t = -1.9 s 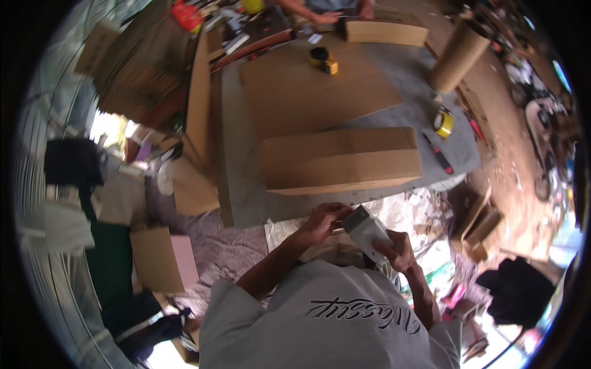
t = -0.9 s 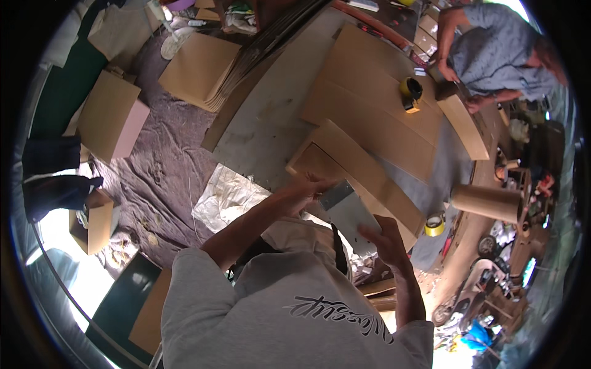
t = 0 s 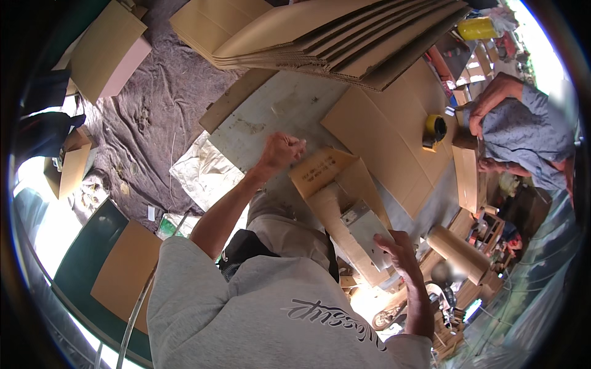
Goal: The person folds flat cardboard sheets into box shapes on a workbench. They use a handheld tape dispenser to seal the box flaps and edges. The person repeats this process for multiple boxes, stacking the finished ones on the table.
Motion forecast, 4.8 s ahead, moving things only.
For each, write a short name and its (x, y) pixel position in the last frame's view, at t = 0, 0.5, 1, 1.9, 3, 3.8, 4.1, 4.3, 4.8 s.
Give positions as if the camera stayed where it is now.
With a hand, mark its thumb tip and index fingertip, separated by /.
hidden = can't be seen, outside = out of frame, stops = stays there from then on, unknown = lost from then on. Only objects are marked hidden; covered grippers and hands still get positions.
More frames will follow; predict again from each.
grey metal tape dispenser: (370, 236) (370, 232) (364, 226) (387, 287) (378, 274) (369, 268) (371, 266) (373, 266) (372, 277)
long folded cardboard box: (344, 205) (345, 204) (355, 221) (346, 217) (385, 260) (380, 260) (380, 253) (379, 247) (374, 242)
left hand: (305, 142)/(301, 154) (311, 162)/(308, 159) (316, 172)/(316, 156) (339, 152)/(333, 120) (381, 257)/(405, 250) (381, 261)/(399, 256) (369, 272)/(371, 268) (366, 272)/(368, 267) (350, 255)/(349, 249)
right hand: (377, 236)/(380, 249) (377, 231)/(375, 244) (366, 222)/(361, 226) (392, 289)/(387, 289) (381, 272)/(383, 274) (373, 268)/(367, 266) (374, 265)/(371, 261) (376, 264)/(376, 260) (373, 282)/(366, 281)

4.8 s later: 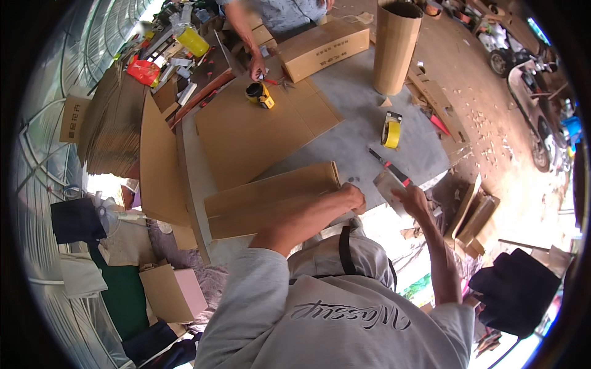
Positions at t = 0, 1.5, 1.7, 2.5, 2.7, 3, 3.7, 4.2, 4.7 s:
grey metal tape dispenser: (392, 190) (336, 209) (336, 209) (343, 248) (345, 250) (343, 247) (345, 265) (343, 266) (344, 258)
left hand: (357, 206)/(353, 204) (331, 174)/(333, 170) (327, 159)/(330, 152) (324, 144)/(325, 130) (326, 156)/(328, 142) (327, 154)/(331, 137) (332, 131)/(333, 113) (330, 133)/(332, 113) (338, 161)/(342, 145)
right hand: (393, 193)/(399, 197) (334, 213)/(342, 224) (336, 212)/(342, 230) (347, 248)/(347, 262) (347, 250)/(347, 263) (347, 250)/(346, 261) (350, 270)/(346, 279) (346, 270)/(343, 281) (349, 259)/(346, 268)

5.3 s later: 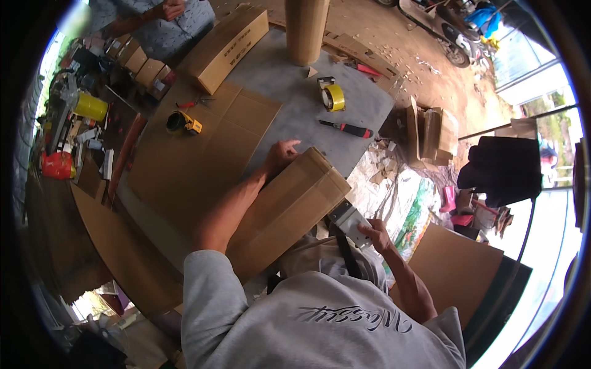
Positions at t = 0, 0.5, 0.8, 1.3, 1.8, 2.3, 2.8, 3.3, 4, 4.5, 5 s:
grey metal tape dispenser: (352, 224) (344, 223) (342, 229) (339, 231) (337, 222) (340, 210) (331, 210) (370, 250) (308, 299) (282, 304) (268, 296)
left hand: (301, 157)/(296, 146) (292, 158)/(291, 159) (290, 150)/(275, 162) (277, 146)/(265, 146) (293, 144)/(276, 153) (301, 143)/(287, 152) (297, 143)/(287, 146) (248, 267)/(224, 232) (268, 286)/(279, 277) (252, 285)/(258, 285) (238, 273)/(241, 274)
right hand: (358, 225)/(354, 231) (351, 225)/(348, 232) (352, 234)/(347, 234) (347, 232)/(344, 234) (340, 221)/(341, 227) (336, 203)/(340, 208) (325, 203)/(330, 202) (374, 247)/(368, 254) (317, 306)/(321, 296) (287, 315)/(295, 304) (273, 306)/(284, 300)

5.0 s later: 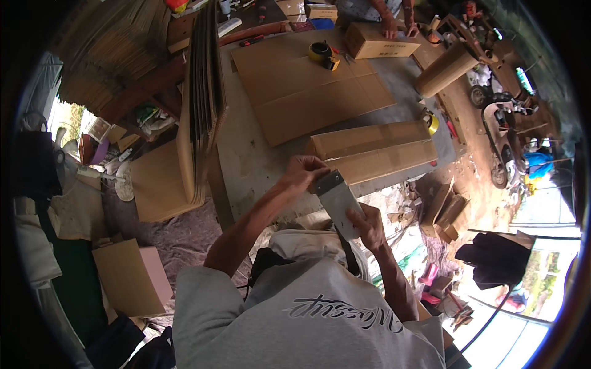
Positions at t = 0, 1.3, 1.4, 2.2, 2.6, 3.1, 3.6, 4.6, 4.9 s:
grey metal tape dispenser: (340, 204) (342, 213) (342, 212) (338, 209) (337, 210) (330, 205) (336, 233) (322, 208) (328, 208)
left hand: (327, 167)/(327, 170) (315, 103)/(309, 106) (314, 105)/(309, 107) (299, 135)/(302, 139) (305, 124)/(304, 128) (335, 141)/(333, 121) (348, 150)/(340, 119) (348, 153)/(348, 120) (340, 184)/(351, 160)
right hand: (349, 209)/(347, 218) (351, 212)/(342, 223) (351, 212)/(342, 223) (345, 210)/(336, 222) (342, 211)/(337, 223) (336, 207)/(331, 215) (346, 237)/(337, 246) (328, 210)/(323, 220) (333, 209)/(327, 221)

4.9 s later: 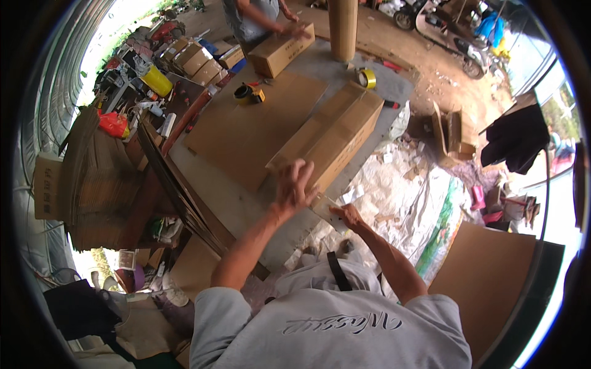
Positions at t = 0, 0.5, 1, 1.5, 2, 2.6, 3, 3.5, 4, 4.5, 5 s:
grey metal tape dispenser: (328, 210) (335, 217) (352, 233) (362, 223) (380, 219) (376, 216) (393, 245) (381, 248) (368, 252) (356, 255) hidden
long folded cardboard box: (330, 137) (334, 137) (335, 138) (304, 126) (296, 122) (263, 108) (297, 11) stops
left hand: (316, 186)/(309, 162) (317, 194)/(319, 183) (317, 192)/(307, 171) (253, 145)/(252, 150) (325, 168)/(310, 145) (253, 138)/(241, 139) (443, 231)/(472, 159) unknown
right hand: (331, 208)/(336, 221) (329, 212)/(340, 220) (350, 229)/(353, 238) (362, 222)/(364, 229) (382, 215)/(382, 226) (379, 213)/(379, 223) (390, 241)/(393, 246) (374, 256)/(379, 260) (360, 268)/(367, 271) (352, 258)/(357, 261) (378, 239)/(381, 238)

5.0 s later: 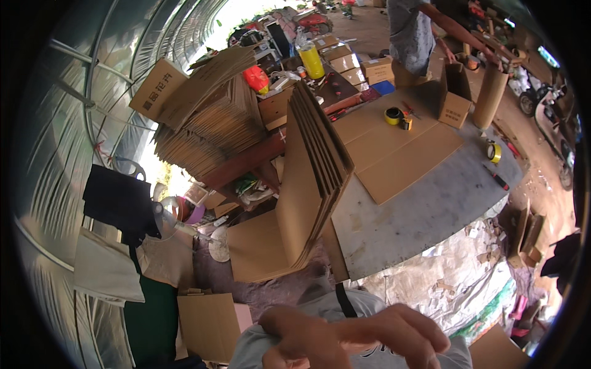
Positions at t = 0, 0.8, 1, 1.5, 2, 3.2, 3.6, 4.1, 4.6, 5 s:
grey metal tape dispenser: hidden hidden hidden (386, 337) (396, 336) (482, 187) (481, 184) (489, 181) stops
flat printed cardboard box blank: (208, 83) (208, 83) (199, 83) (193, 28) (451, 136) (427, 210) (427, 209) (432, 207) (428, 213) (426, 218)
left hand: outside (221, 109)/(210, 94) (189, 115)/(187, 102) (152, 85)/(148, 80) (333, 176)/(326, 157) (357, 225)/(356, 215) (360, 220)/(357, 212) (367, 220)/(364, 208) (376, 213)/(372, 211) (380, 219)/(376, 216)
right hand: (439, 297)/(441, 298) (386, 228)/(390, 225) (379, 267)/(383, 265) (387, 334)/(390, 331) (401, 332)/(399, 337) (475, 192)/(481, 192) (476, 190)/(482, 186) (485, 177)/(483, 179) (486, 185)/(485, 183) (482, 189)/(490, 184)

